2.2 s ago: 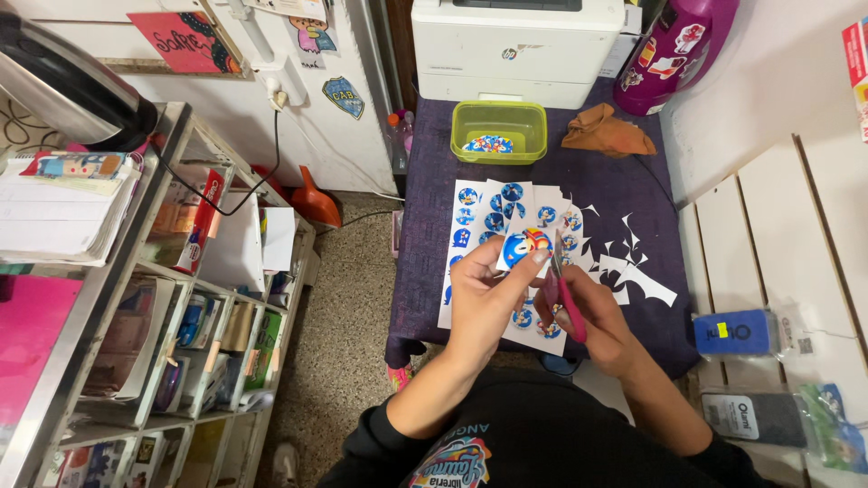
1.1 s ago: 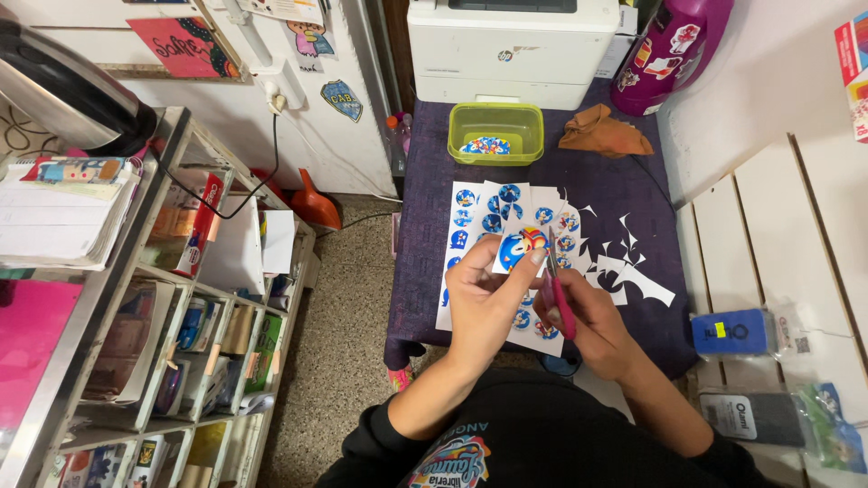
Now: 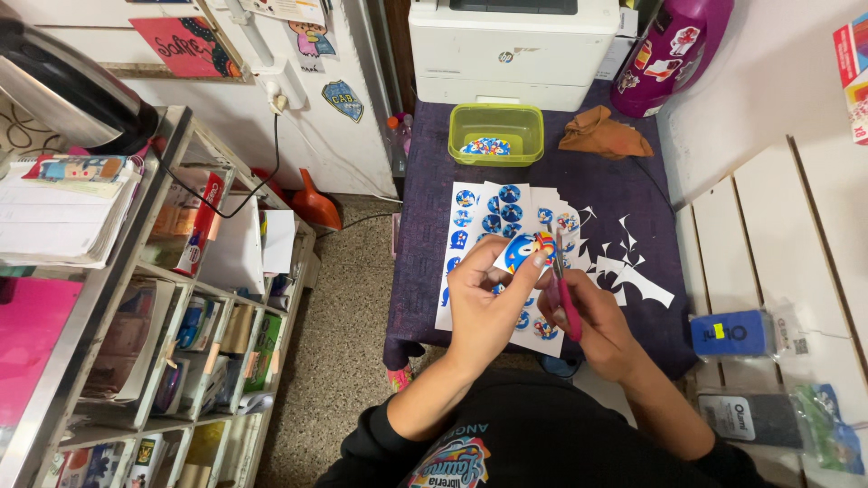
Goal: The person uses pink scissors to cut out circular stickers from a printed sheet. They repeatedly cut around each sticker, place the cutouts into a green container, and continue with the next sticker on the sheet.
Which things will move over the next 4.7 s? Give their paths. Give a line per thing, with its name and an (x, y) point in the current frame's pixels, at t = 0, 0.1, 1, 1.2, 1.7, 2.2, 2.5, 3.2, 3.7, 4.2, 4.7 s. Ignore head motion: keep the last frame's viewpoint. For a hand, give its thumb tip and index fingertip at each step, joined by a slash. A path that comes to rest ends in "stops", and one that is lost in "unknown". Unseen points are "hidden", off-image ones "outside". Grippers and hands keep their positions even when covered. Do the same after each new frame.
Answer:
left hand: (544, 257)/(537, 263) (545, 258)/(537, 260) (544, 261)/(537, 264) (543, 260)/(537, 263) (541, 256)/(539, 272) (545, 263)/(538, 281) (537, 262)/(530, 275) (539, 262)/(539, 267) (530, 257)/(530, 256) (544, 261)/(542, 262) (538, 257)/(535, 256)

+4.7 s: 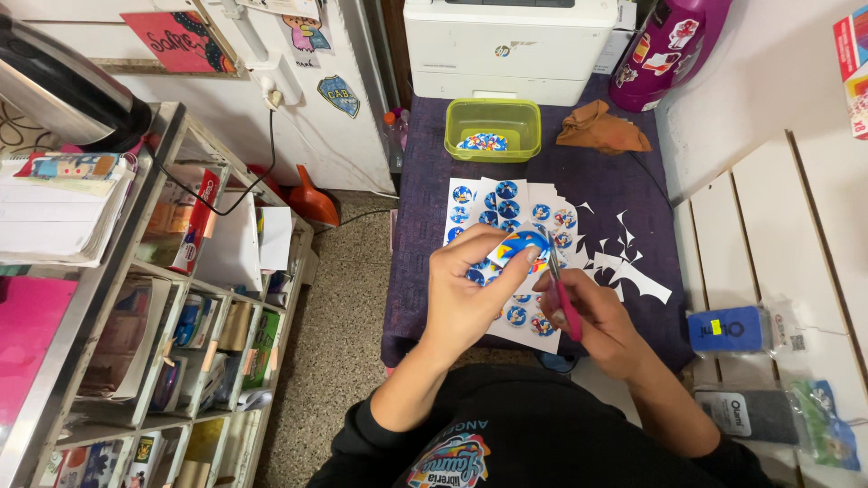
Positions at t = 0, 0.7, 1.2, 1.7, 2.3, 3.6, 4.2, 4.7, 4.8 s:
pink scissors: (559, 285) (568, 280) (566, 277) (568, 280) (567, 274) (569, 273) (567, 275) (572, 269) (572, 269)
round cartoon sticker: (523, 249) (533, 243) (536, 237) (538, 246) (538, 236) (543, 236) (539, 242) (546, 237) (546, 237)
left hand: (533, 253)/(530, 252) (543, 247)/(539, 250) (543, 243)/(539, 244) (544, 251)/(539, 257) (550, 242)/(549, 262) (547, 240)/(546, 248) (544, 247)/(540, 249) (547, 237)/(551, 240) (547, 237)/(549, 240)
right hand: (556, 313)/(539, 289) (563, 303)/(543, 281) (560, 304)/(543, 279) (560, 307)/(539, 279) (560, 300)/(543, 281) (561, 301)/(544, 275) (562, 302)/(545, 279) stops

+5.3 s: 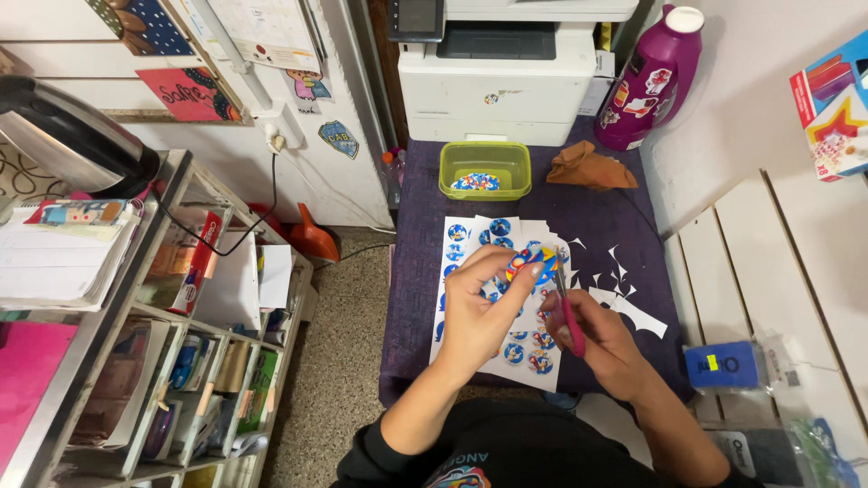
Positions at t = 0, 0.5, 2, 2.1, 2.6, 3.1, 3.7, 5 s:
pink scissors: (564, 300) (571, 296) (565, 288) (565, 289) (566, 291) (569, 287) (577, 280) (590, 275)
round cartoon sticker: (534, 266) (541, 261) (531, 256) (530, 256) (535, 260) (540, 250) (551, 251) (576, 241)
left hand: (537, 266)/(537, 270) (545, 259)/(546, 263) (535, 259)/(535, 262) (533, 258)/(534, 263) (535, 264)/(534, 269) (538, 254)/(536, 262) (550, 254)/(549, 260) (581, 253)/(578, 257)
right hand: (561, 330)/(546, 309) (568, 322)/(548, 300) (563, 317)/(546, 294) (562, 318)/(545, 295) (563, 320)/(543, 297) (567, 317)/(550, 297) (577, 308)/(557, 288) (584, 290)/(578, 279)

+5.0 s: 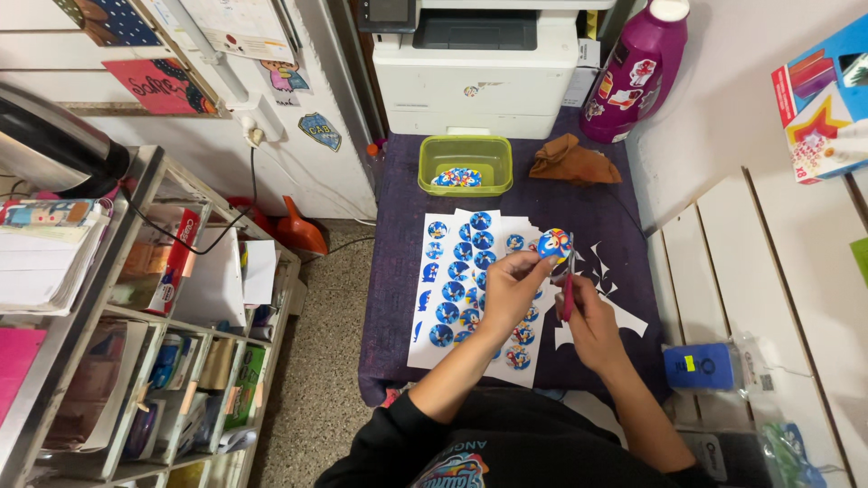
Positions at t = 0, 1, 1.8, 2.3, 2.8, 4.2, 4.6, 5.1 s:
pink scissors: (568, 279) (599, 295) (587, 315) (583, 318) (567, 318) (552, 283) (564, 277) (566, 254)
round cartoon sticker: (553, 245) (481, 174) hidden hidden hidden hidden hidden hidden
strip of blue round stickers: (484, 260) (484, 260) (480, 267) (486, 292) (479, 304) (452, 307) stops
left hand: (558, 258)/(556, 262) (473, 180)/(470, 184) (529, 317)/(502, 243) (523, 366)/(504, 316) (498, 339)/(495, 326) (467, 311)/(458, 307) (460, 324)/(426, 307) (461, 332)/(434, 310)
right hand: (562, 295)/(556, 283) (618, 298)/(574, 302) (600, 323)/(558, 325) (592, 323)/(553, 325) (555, 312)/(540, 316) (548, 309)/(554, 268) (566, 298)/(568, 264) (562, 277)/(571, 246)

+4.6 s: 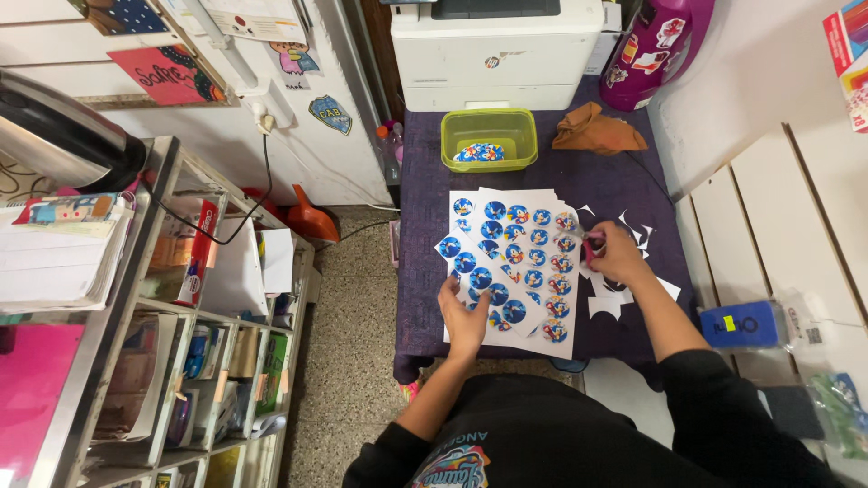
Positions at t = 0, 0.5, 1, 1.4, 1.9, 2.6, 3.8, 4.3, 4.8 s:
pink scissors: (589, 244) (589, 221) (526, 240) (555, 235) (549, 258) (571, 230) (560, 180) (563, 284) (522, 274)
strip of blue round stickers: (480, 279) (485, 275) (482, 275) (482, 275) (482, 275) (474, 276) (488, 268) (421, 244) (434, 238)
sheet of colorful round stickers: (525, 272) (527, 268) (529, 269) (521, 267) (515, 264) (503, 267) stops
left hand: (488, 294)/(453, 279) (490, 302)/(461, 281) (517, 330)/(481, 286) (519, 329)/(477, 291) (518, 325)/(473, 292) (529, 344)/(503, 296) (514, 270)/(513, 289) (445, 240)/(467, 261) (465, 239)/(475, 259)
right hand: (591, 265)/(591, 231) (585, 244)/(593, 213) (517, 240)/(524, 221) (550, 239)/(558, 217) (549, 257)/(552, 236) (553, 243)/(561, 219) (573, 216)/(560, 160) (561, 300)/(544, 263) (521, 295)/(503, 273)

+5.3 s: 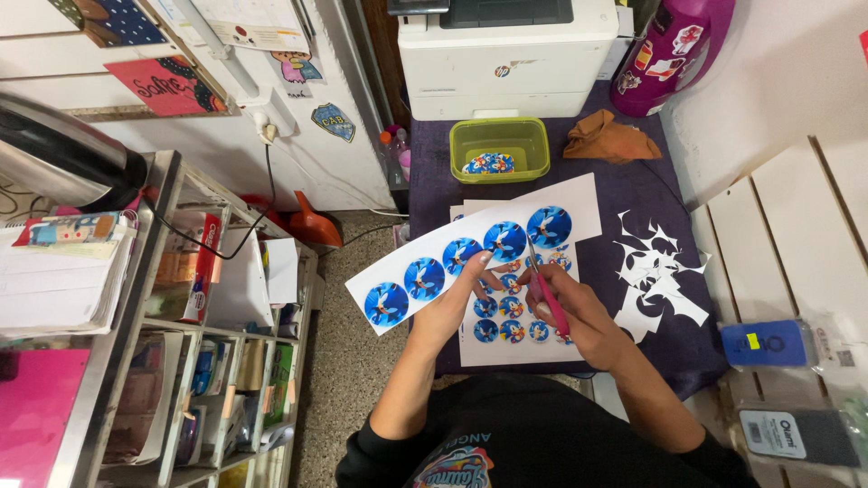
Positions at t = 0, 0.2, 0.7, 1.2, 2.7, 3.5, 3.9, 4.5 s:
pink scissors: (544, 287) (543, 282) (541, 278) (538, 274) (537, 269) (535, 270) (527, 288) (530, 282)
strip of blue round stickers: (465, 258) (463, 252) (466, 245) (461, 244) (472, 248) (479, 254) (476, 274) (455, 277)
left hand: (493, 250)/(500, 282) (489, 244)/(497, 278) (496, 232)/(504, 267) (490, 235)/(497, 268) (505, 247)/(506, 268) (506, 256)/(505, 276) (503, 275)/(504, 292) (487, 273)/(487, 288)
right hand: (541, 302)/(519, 282) (539, 297)/(515, 280) (537, 297)/(516, 276) (535, 293)/(514, 276) (531, 288)/(517, 274) (531, 280)/(523, 284) (523, 296)/(517, 306) (521, 287)/(519, 290)

